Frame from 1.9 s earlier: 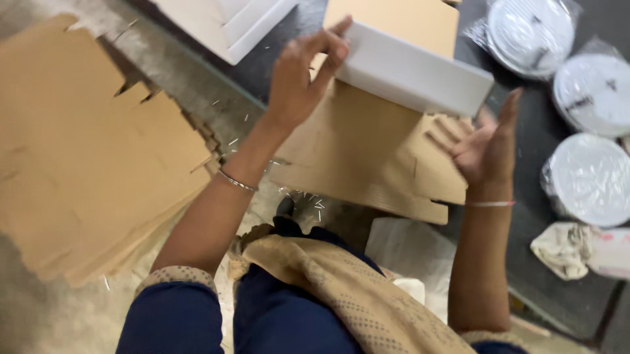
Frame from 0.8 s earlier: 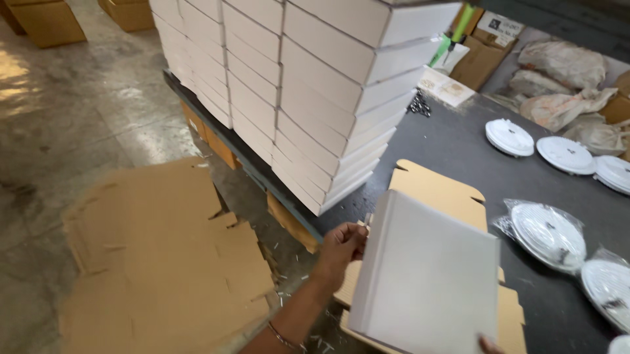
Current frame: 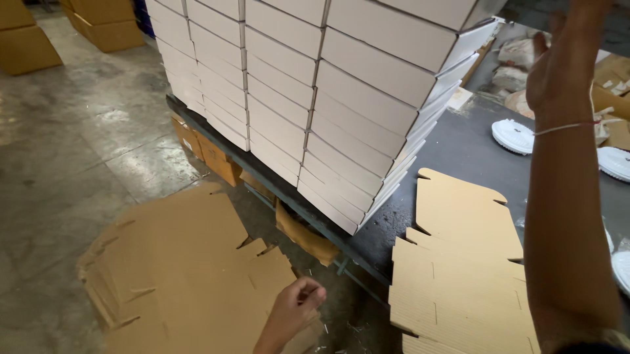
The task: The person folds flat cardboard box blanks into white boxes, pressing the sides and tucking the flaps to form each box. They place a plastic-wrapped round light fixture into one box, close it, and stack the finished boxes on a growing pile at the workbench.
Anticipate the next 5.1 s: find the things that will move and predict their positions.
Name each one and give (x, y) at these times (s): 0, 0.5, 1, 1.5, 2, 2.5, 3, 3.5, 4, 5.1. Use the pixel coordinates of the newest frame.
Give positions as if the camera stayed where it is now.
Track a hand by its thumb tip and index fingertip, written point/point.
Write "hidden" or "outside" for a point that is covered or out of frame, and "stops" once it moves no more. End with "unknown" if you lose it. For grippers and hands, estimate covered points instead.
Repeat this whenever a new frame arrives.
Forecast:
white and brown folding cardboard box: (459, 265) (459, 265) (459, 265) (452, 297) (485, 301) (487, 293) (489, 293) (479, 288) (483, 294) (489, 305)
left hand: (323, 292)/(321, 294) (308, 290)/(307, 292) (358, 307)/(355, 294) (402, 318)/(383, 290) (410, 320)/(400, 304) outside/(475, 318) (443, 241)/(441, 254) (463, 267)/(458, 251) (450, 221)/(444, 234) outside/(466, 340)

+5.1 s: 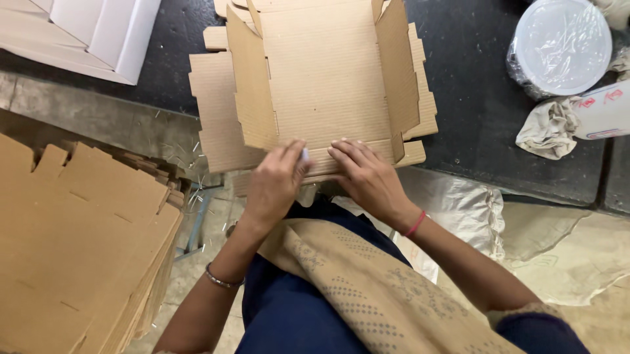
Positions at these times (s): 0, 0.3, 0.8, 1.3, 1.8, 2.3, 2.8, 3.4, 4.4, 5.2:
white and brown folding cardboard box: (325, 84) (323, 75) (323, 68) (324, 66) (337, 61) (341, 69) (335, 34) (338, 31) (316, 64) (287, 45)
left hand: (308, 165)/(298, 142) (306, 150)/(283, 120) (193, 77)/(206, 61) outside/(263, 5) (268, 30)/(252, 8) (290, 31)/(268, 13) (277, 42)/(247, 27) (340, 102)/(318, 89) (242, 25)/(231, 10) (275, 132)/(265, 109)
right hand: (336, 180)/(333, 150) (332, 178)/(325, 148) (336, 139)/(333, 136) (334, 138)/(330, 133) (335, 142)/(300, 133) (320, 144)/(322, 140) (312, 123)/(314, 94) (341, 109)/(360, 100) (385, 96)/(377, 82) (354, 106)/(336, 87)

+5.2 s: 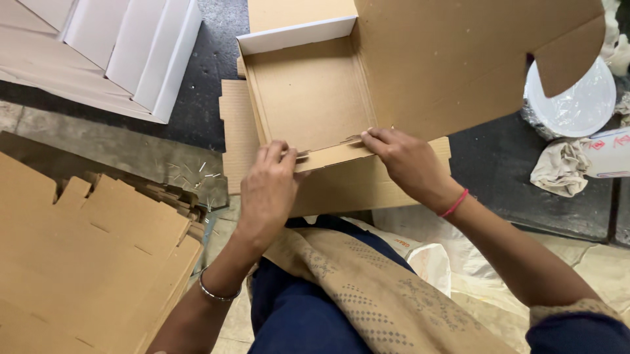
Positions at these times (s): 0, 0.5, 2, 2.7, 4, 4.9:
white and brown folding cardboard box: (320, 93) (314, 86) (315, 85) (345, 100) (348, 95) (345, 105)
plastic-wrapped round light fixture: (571, 100) (571, 100) (571, 100) (577, 91) (339, 111) hidden
left hand: (304, 173)/(296, 151) (301, 150)/(295, 139) (338, 144)/(329, 136) (316, 162)/(326, 160) outside (296, 159)/(283, 110)
right hand: (382, 150)/(364, 131) (372, 124)/(355, 122) (344, 145)/(348, 127) (614, 77)/(612, 85) (431, 26)/(447, 7) (409, 157)/(410, 123)

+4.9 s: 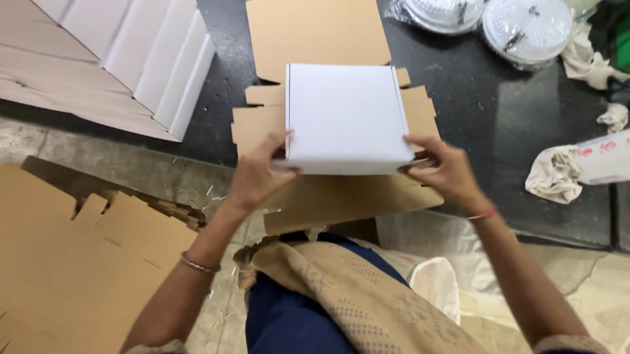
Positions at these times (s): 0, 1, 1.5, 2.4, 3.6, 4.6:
white and brown folding cardboard box: (346, 118) (357, 36) (355, 28) (362, 48) (357, 152) (352, 114)
left hand: (302, 170)/(290, 124) outside outside (307, 143)/(308, 132) (277, 176)/(280, 169) (292, 188)/(240, 177)
right hand: (409, 165)/(409, 134) outside (459, 6)/outside (445, 24)/(442, 17) (414, 138)/(405, 130) (452, 229)/(432, 175)

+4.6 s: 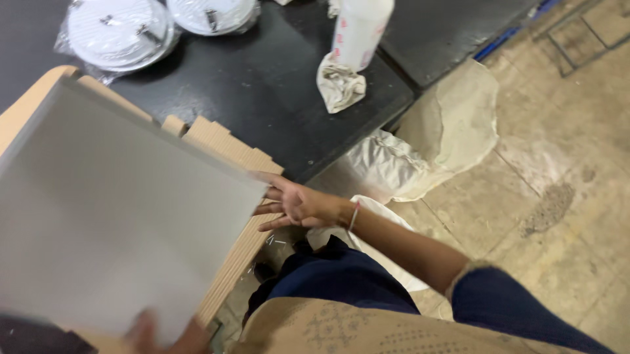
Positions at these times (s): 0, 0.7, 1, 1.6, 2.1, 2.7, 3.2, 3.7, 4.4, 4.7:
white and brown folding cardboard box: (123, 211) (474, 26) (448, 20) hidden hidden (396, 74) stops
white and brown folding cardboard box: (222, 152) (222, 152) (222, 152) (222, 152) (168, 216) (172, 210) (171, 185) (179, 180) (172, 191) (177, 197)
left hand: (182, 289)/(124, 335) (247, 228)/(199, 197) (167, 286)/(118, 285) (135, 335)/(100, 351) (135, 319)/(120, 324) (119, 346)/(118, 337) (212, 234)/(159, 229) (93, 212)/(91, 222) (113, 191)/(109, 191) (7, 210)/(54, 221)
right hand: (292, 214)/(253, 178) (509, 43)/(485, 45) (466, 29)/(481, 34) (266, 149)/(266, 128) (228, 312)/(184, 296) (283, 144)/(276, 142) (215, 207)/(208, 171) (169, 118)/(168, 130) (137, 167)/(143, 152) (127, 83)/(151, 122)

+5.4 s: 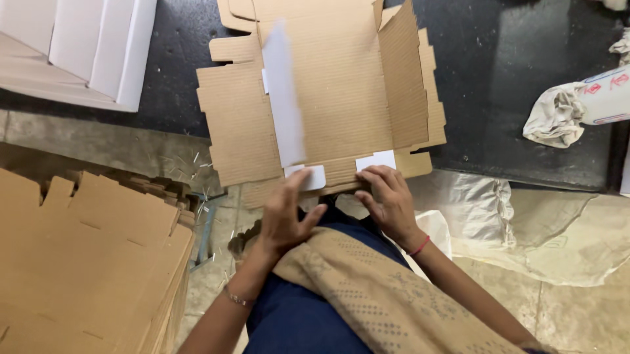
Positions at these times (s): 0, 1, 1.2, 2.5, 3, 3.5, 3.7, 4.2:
white and brown folding cardboard box: (335, 88) (331, 54) (333, 67) (337, 65) (343, 39) (344, 47) (345, 50) (316, 56)
left hand: (315, 201)/(298, 171) outside outside (273, 34)/(223, 8) (349, 120)/(336, 91) (334, 104)/(318, 95) (269, 64)/(279, 48) (333, 123)/(329, 118)
right hand: (374, 184)/(373, 172) (353, 133)/(345, 129) (350, 136)/(344, 130) (316, 150)/(325, 125) (360, 111)/(355, 96) (337, 109)/(351, 104) (327, 130)/(331, 108) (401, 92)/(396, 84)

